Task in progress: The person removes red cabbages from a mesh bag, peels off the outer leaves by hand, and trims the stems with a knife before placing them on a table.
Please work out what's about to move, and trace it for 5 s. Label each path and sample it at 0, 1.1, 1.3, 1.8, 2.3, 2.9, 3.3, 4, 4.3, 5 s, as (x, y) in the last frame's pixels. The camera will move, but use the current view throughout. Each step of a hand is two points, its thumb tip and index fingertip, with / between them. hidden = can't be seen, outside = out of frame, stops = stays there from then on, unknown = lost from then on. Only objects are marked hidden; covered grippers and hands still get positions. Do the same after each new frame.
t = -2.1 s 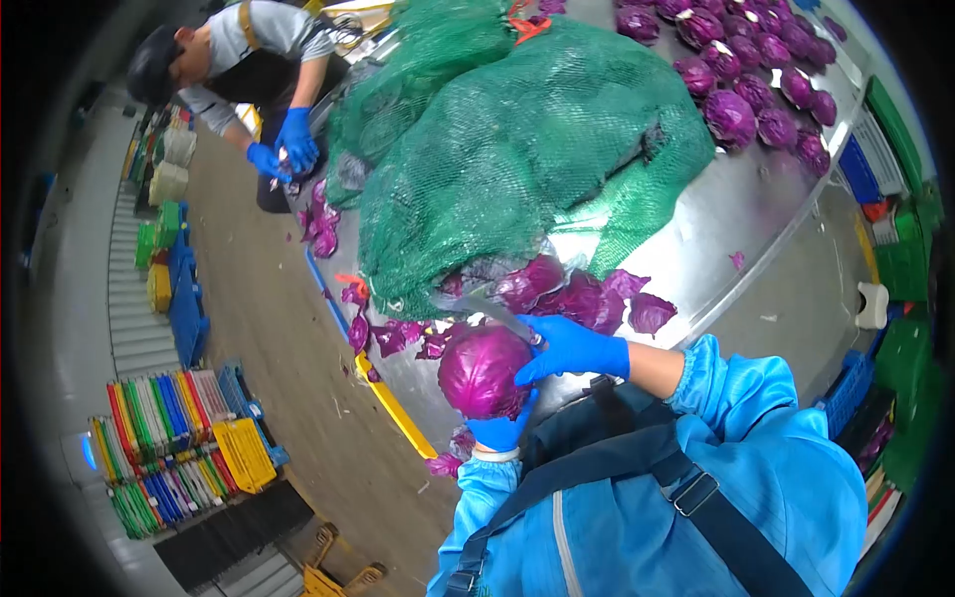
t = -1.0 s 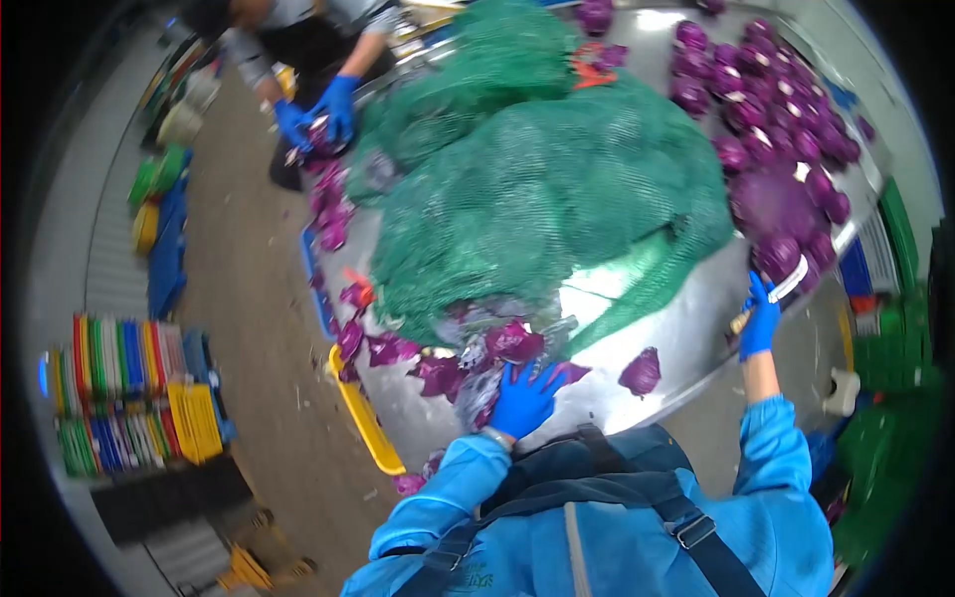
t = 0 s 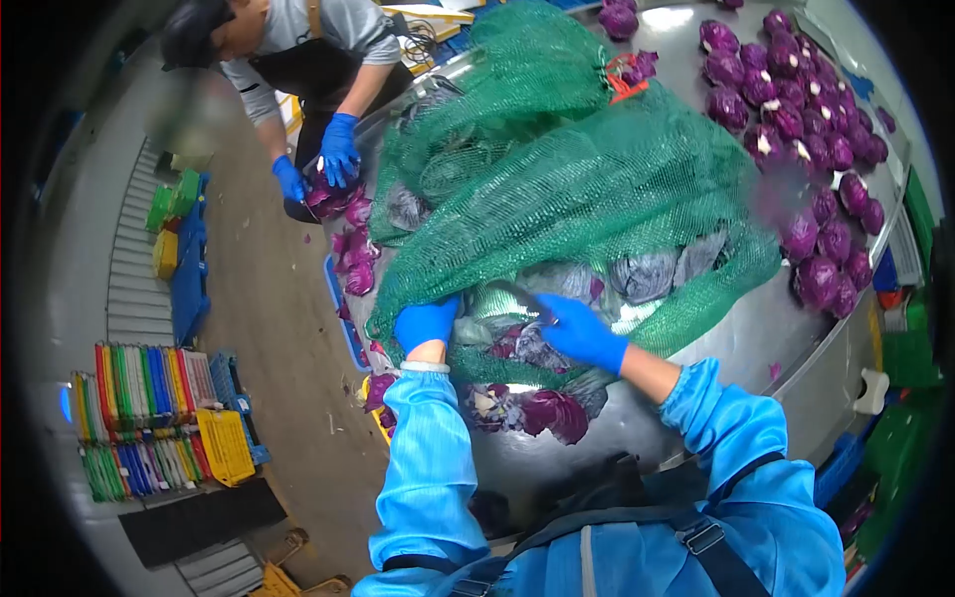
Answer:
red cabbage: hidden (554, 427) (545, 436) (576, 436) (570, 446) (589, 442) (550, 451) (527, 458) (521, 469) (508, 473)
curved knife with wooden handle: (531, 303) hidden hidden hidden hidden hidden (581, 416) (547, 440) (541, 435) (508, 436)
grey-green outer cabbage leaves: hidden hidden hidden hidden (535, 510) (535, 510) (515, 501) (487, 496) (477, 498) (398, 476)
left hand: (445, 290)/(432, 279) (552, 446)/(536, 424) (569, 460)/(566, 435) (601, 451)/(572, 426) (589, 454)/(544, 428) (609, 452)/(559, 430) (531, 482)/(510, 468) (547, 465)/(511, 459) (495, 502)/(484, 483) (531, 480)/(483, 460)
right hand: (543, 329)/(526, 305) (578, 470)/(583, 401) (574, 460)/(575, 407) (596, 375)/(608, 355) (627, 461)/(620, 447) (624, 431)/(621, 425) (594, 439)/(592, 431) (561, 454)/(561, 446) (557, 449)/(555, 441) (520, 463)/(520, 448)

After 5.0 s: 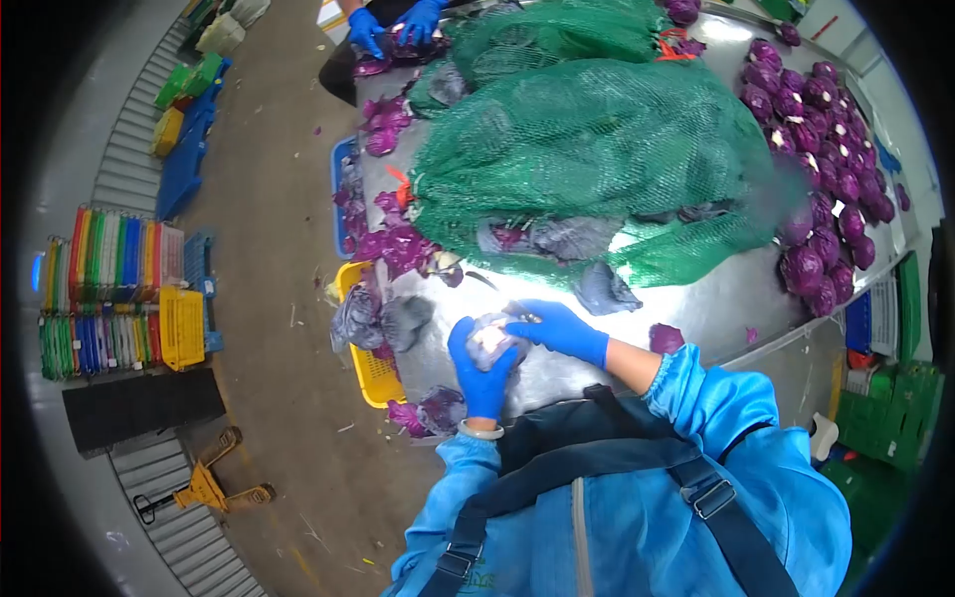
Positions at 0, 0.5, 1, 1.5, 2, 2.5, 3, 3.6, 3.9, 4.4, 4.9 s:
red cabbage: (491, 340) (525, 329) (515, 358) (544, 340) (546, 344) (551, 330) (554, 331) (540, 338) (574, 333) (580, 359) (571, 337)
curved knife with wooden handle: (501, 298) (534, 299) (548, 281) (560, 320) (561, 313) (568, 303) (555, 321) (586, 294) (603, 307) (608, 327) (602, 315)
left hand: (514, 352)/(468, 323) (550, 343)/(504, 312) (523, 390)/(496, 330) (563, 359)/(515, 319) (562, 366)/(528, 320) (562, 364)/(524, 317) (580, 351)/(541, 318) (566, 365)/(515, 313) (569, 359)/(559, 321) (511, 305)/(504, 288) (582, 366)/(556, 304)
right hand: (509, 327)/(509, 318) (537, 309)/(538, 298) (557, 317)/(559, 278) (562, 341)/(558, 322) (572, 318)/(569, 309) (559, 343)/(570, 310) (577, 339)/(568, 320) (586, 318)/(599, 279) (589, 333)/(582, 331) (595, 363)/(588, 333) (594, 367)/(596, 315)

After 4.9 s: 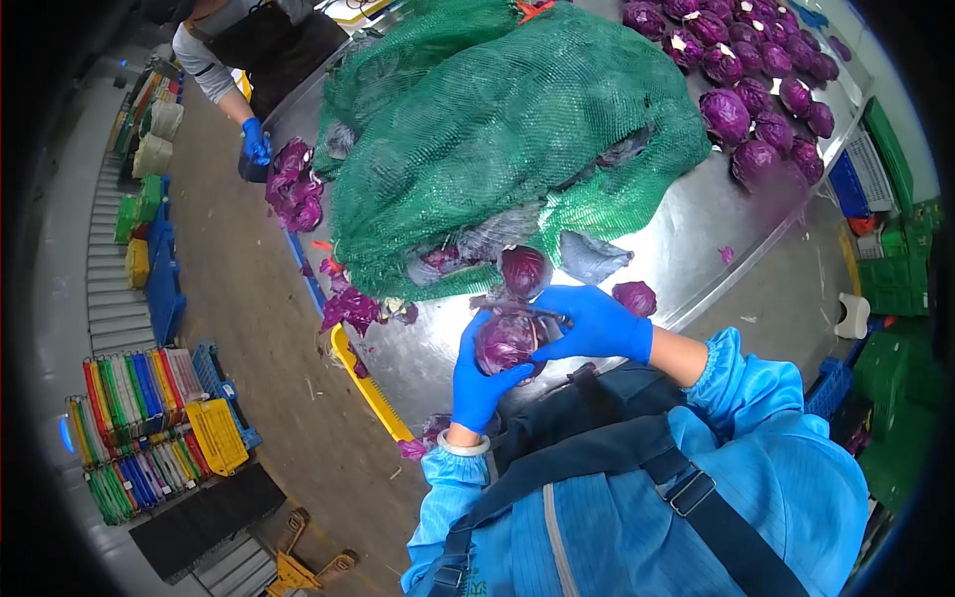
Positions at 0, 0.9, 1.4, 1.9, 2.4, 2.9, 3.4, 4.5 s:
red cabbage: (509, 342) (540, 340) (546, 355) (549, 358) (519, 339) (523, 339) (631, 259) hidden
curved knife with wooden handle: (530, 310) (564, 300) (591, 352) (577, 311) (549, 329) (576, 263) (658, 280) (537, 260)
left hand: (531, 365)/(488, 314) (520, 360)/(506, 324) (505, 348)/(501, 330) (438, 323)/(431, 310) (539, 363)/(492, 308) (533, 362)/(493, 310) (563, 297)/(550, 264) (401, 164)/(390, 150)
right hand: (539, 364)/(526, 312) (556, 306)/(547, 327) (570, 316)/(552, 340) (567, 340)/(557, 333) (557, 349)/(545, 298) (575, 279)/(578, 263) (664, 248)/(641, 263) (549, 279)/(534, 270)

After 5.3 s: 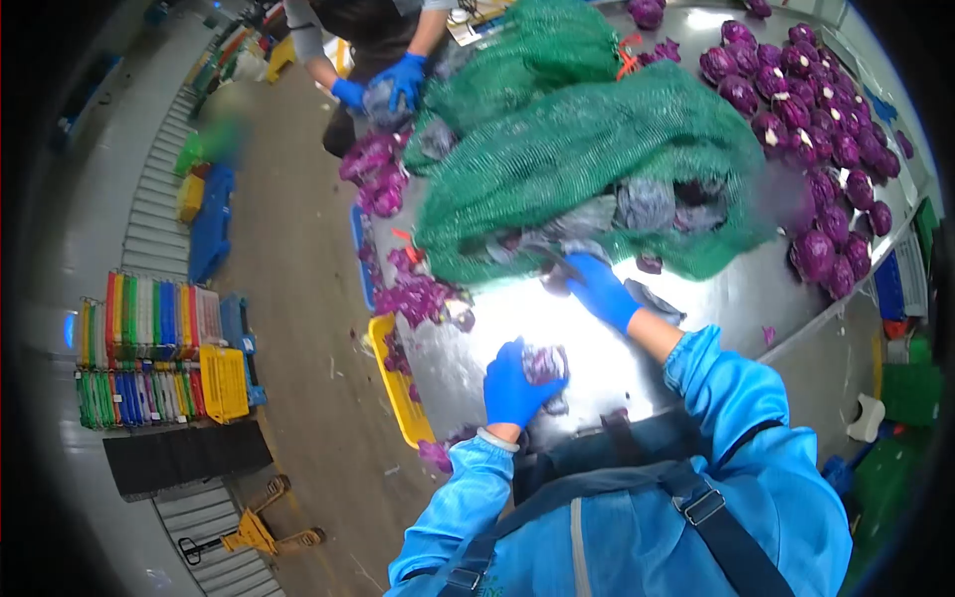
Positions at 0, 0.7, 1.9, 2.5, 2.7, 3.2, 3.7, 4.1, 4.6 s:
small red cabbage: (542, 369) (557, 361) (558, 364) (564, 383) (552, 368) (568, 369) (542, 371) (556, 364) (560, 379)
curved knife with wooden handle: (555, 261) (583, 357) (584, 333) (597, 270) (579, 345) (592, 309) (560, 349) (572, 351) (587, 329)
left hand: (559, 383)/(521, 339) (574, 383)/(531, 341) (571, 376)/(532, 342) (574, 406)/(544, 357) (565, 382)/(525, 349) (586, 381)/(542, 350) (541, 388)/(513, 367) (579, 383)/(532, 343) (581, 399)/(533, 361)
right hand: (564, 289)/(558, 272) (598, 375)/(591, 365) (586, 359)/(582, 340) (603, 297)/(605, 278) (584, 359)/(580, 338) (591, 332)/(595, 314) (561, 369)/(566, 335) (581, 366)/(581, 346) (587, 347)/(589, 329)

